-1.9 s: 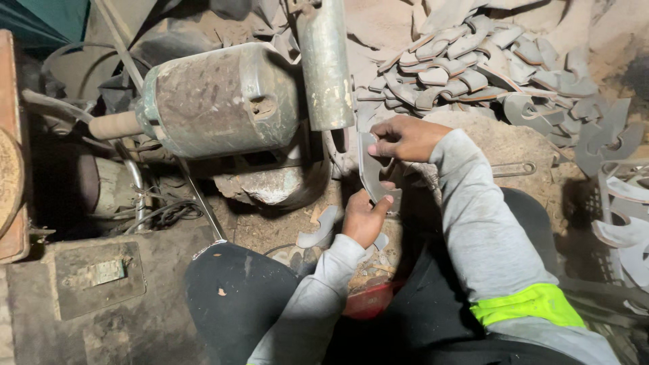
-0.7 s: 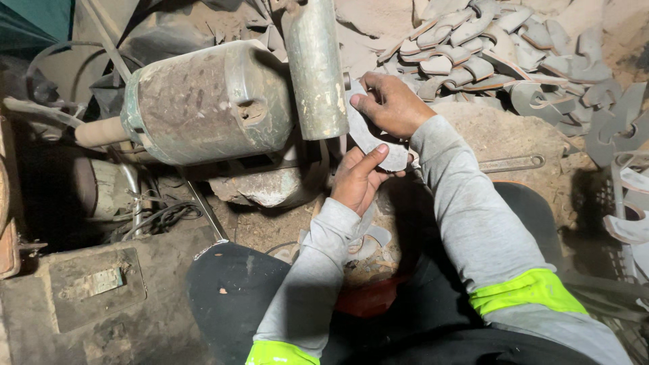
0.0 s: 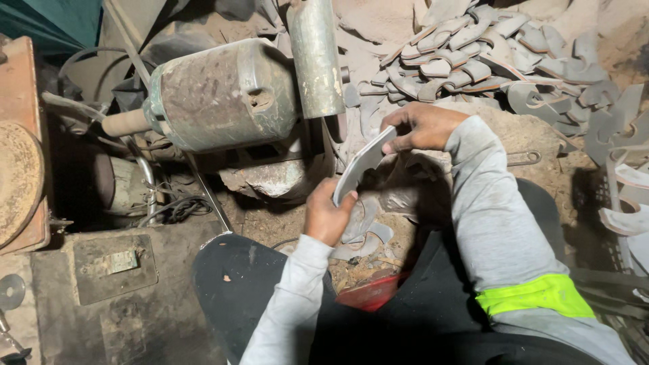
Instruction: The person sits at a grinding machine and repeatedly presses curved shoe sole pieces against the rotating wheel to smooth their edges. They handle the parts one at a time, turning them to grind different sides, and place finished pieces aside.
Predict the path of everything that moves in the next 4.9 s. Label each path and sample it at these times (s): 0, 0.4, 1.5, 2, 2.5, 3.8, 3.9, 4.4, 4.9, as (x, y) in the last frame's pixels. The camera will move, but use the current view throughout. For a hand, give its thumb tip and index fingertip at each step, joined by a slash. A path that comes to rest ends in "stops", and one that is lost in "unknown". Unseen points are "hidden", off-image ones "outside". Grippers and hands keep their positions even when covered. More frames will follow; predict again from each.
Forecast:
curved grey shoe sole piece: (361, 162) (364, 161) (585, 157) hidden hidden outside outside outside outside
left hand: (354, 195)/(352, 186) (347, 186)/(347, 176) (642, 215)/(596, 205) unknown
right hand: (386, 154)/(387, 149) (395, 155)/(391, 145) (579, 128)/(564, 120) (395, 230)/(395, 223) (352, 276)/(358, 268) outside outside outside outside

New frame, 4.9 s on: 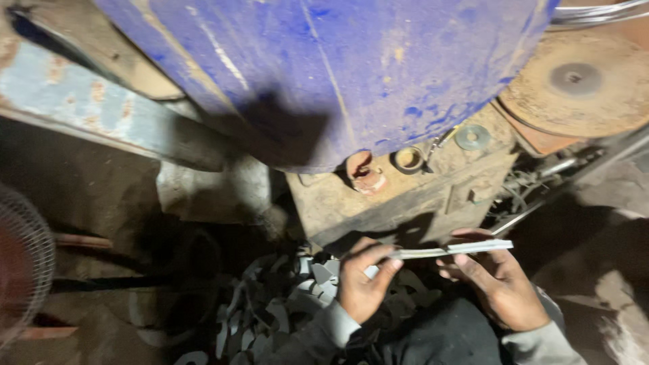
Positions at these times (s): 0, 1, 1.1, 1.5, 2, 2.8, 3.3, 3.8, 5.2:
curved grey shoe sole piece: (446, 249) (454, 227) (454, 226) (454, 223) (451, 221) (526, 279) (554, 328) outside outside
left hand: (398, 262)/(394, 249) (391, 231)/(392, 216) (390, 230)/(392, 215) (391, 231)/(392, 213) (391, 234)/(389, 209) (476, 263)/(482, 251) (527, 306)/(542, 299) outside/(595, 363) outside
right hand: (462, 258)/(453, 243) (469, 237)/(463, 222) (468, 237)/(463, 220) (468, 236)/(462, 220) (464, 241)/(460, 220) (539, 337)/(552, 295) (551, 354)/(552, 333) outside outside

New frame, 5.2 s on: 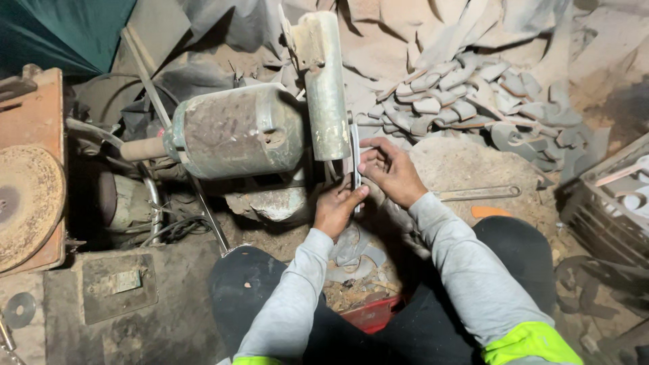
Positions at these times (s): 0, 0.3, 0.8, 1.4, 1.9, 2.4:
curved grey shoe sole piece: (356, 162) (354, 155) (354, 155) (353, 160) (352, 185) (358, 170)
left hand: (364, 190)/(361, 176) (363, 185)/(361, 181) (360, 185)/(359, 175) (359, 187)/(356, 173) (364, 218)/(363, 198) (366, 209)/(358, 184)
right hand: (362, 168)/(361, 146) (359, 165)/(358, 141) (356, 165)/(356, 140) (355, 168)/(355, 142) (360, 198)/(358, 172) (365, 185)/(362, 159)

